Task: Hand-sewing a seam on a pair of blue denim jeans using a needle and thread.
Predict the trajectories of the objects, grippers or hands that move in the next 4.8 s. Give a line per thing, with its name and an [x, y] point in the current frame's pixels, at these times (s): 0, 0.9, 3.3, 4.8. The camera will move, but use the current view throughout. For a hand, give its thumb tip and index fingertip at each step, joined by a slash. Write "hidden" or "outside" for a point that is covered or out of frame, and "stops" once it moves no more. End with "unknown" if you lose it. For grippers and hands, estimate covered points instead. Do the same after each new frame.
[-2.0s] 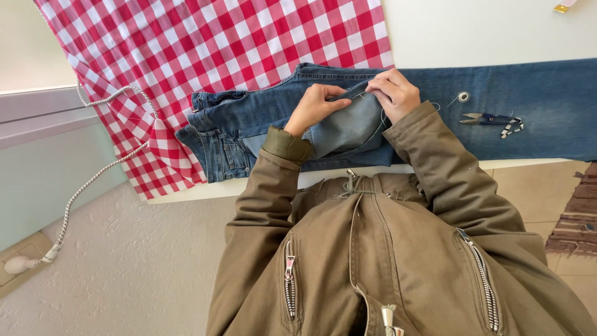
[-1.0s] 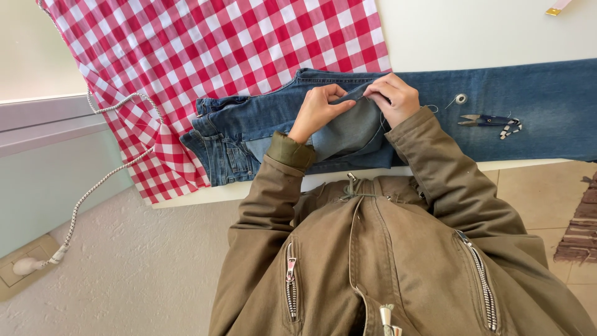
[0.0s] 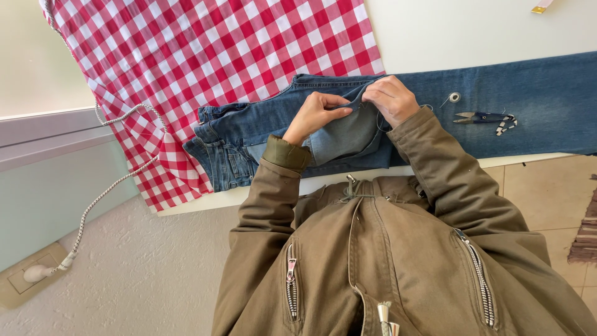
blue denim jeans: [357, 129] [355, 129] [370, 122] [376, 117]
sewing needle with white thread: [361, 103] [361, 96] [581, 169] [374, 91]
left hand: [349, 111]/[350, 105] [350, 108]/[352, 104] [360, 98]/[362, 90] [368, 94]/[361, 89]
right hand: [369, 97]/[365, 95] [365, 99]/[366, 92] outside [381, 90]/[380, 86]

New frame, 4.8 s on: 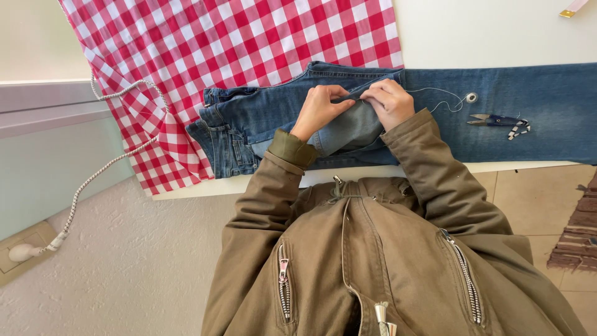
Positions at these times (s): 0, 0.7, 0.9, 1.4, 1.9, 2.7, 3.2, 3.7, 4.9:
blue denim jeans: [359, 124] [360, 122] [362, 120] [380, 115] [357, 135] [373, 120] stops
sewing needle with white thread: [358, 99] [362, 96] [367, 93] [400, 79] [372, 106] [489, 142] outside [361, 95] [362, 101]
left hand: [352, 102]/[347, 95] [353, 103]/[352, 95] [358, 99]/[356, 96] [381, 86]/[386, 83] [365, 107]/[369, 105] [364, 95]/[370, 88] [364, 98]/[369, 89] [352, 105]/[349, 95] [354, 107]/[349, 100]
right hand: [366, 98]/[365, 94] [368, 95]/[368, 91] [375, 93]/[374, 90] [403, 87]/[407, 78] [378, 117]/[376, 110] unknown

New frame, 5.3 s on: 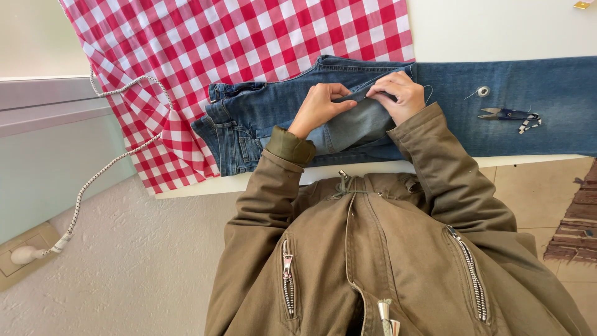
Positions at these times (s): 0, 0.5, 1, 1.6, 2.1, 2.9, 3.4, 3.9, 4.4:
sewing needle with white thread: [365, 97] [364, 98] [357, 103] [357, 173] [354, 137] [352, 98] stops
left hand: [354, 105]/[348, 98] [356, 104]/[353, 95] [354, 104]/[352, 96] [353, 99]/[352, 89] [349, 99]/[354, 92] [347, 103]/[341, 97] stops
right hand: [371, 96]/[371, 92] [369, 95]/[369, 91] [360, 106]/[362, 98] [385, 190]/[378, 182] unknown

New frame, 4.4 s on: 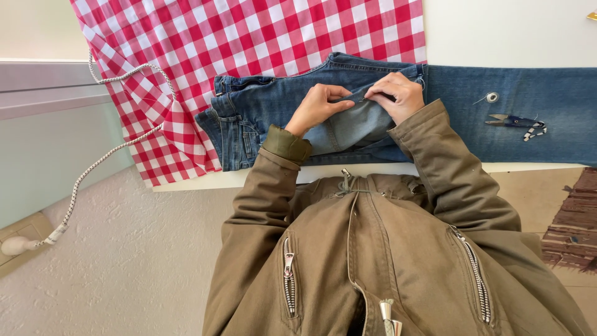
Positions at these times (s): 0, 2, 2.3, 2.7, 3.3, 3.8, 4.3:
sewing needle with white thread: [363, 99] hidden [596, 120] [362, 95] stops

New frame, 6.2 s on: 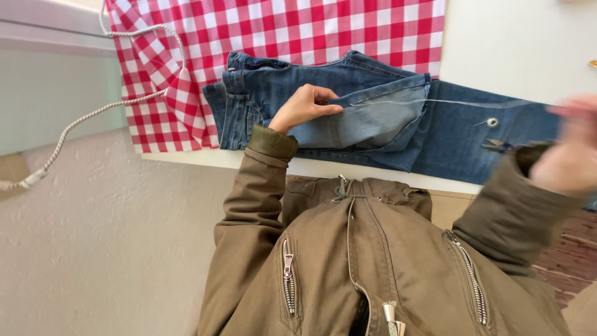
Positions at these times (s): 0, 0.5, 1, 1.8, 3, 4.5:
blue denim jeans: [382, 117] [358, 116] [357, 115] [354, 117] [355, 118] [368, 111]
sewing needle with white thread: hidden [345, 98] [344, 97] [340, 99] [343, 96] [558, 115]

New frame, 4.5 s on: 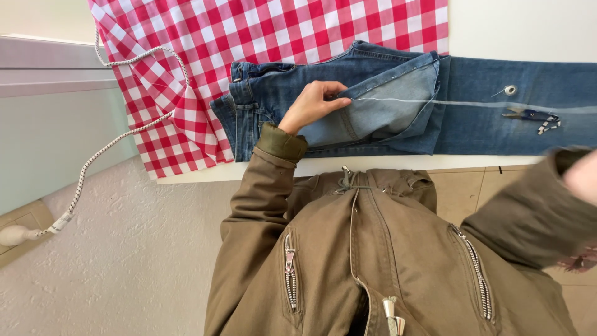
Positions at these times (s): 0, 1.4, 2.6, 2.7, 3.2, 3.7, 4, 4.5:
blue denim jeans: [384, 111] [371, 120] [375, 122] [375, 122] [372, 124] [366, 128] [368, 119] [364, 132]
sewing needle with white thread: [588, 110] [356, 103] [362, 106] [362, 107] [361, 106] [353, 110] [342, 111] [349, 117]
left hand: [347, 105]/[348, 97] [350, 114]/[347, 103] [353, 118]/[356, 111] [354, 118]/[356, 112] [353, 117]/[356, 112] [352, 113]/[354, 110] [346, 107]/[349, 102] [352, 110]/[352, 104]
right hand: [584, 128]/[559, 127] [369, 104]/[363, 99] [371, 103]/[369, 99] [370, 104]/[369, 100] [370, 107]/[370, 98] [357, 116]/[355, 109] [354, 122]/[346, 114] [358, 120]/[353, 113]

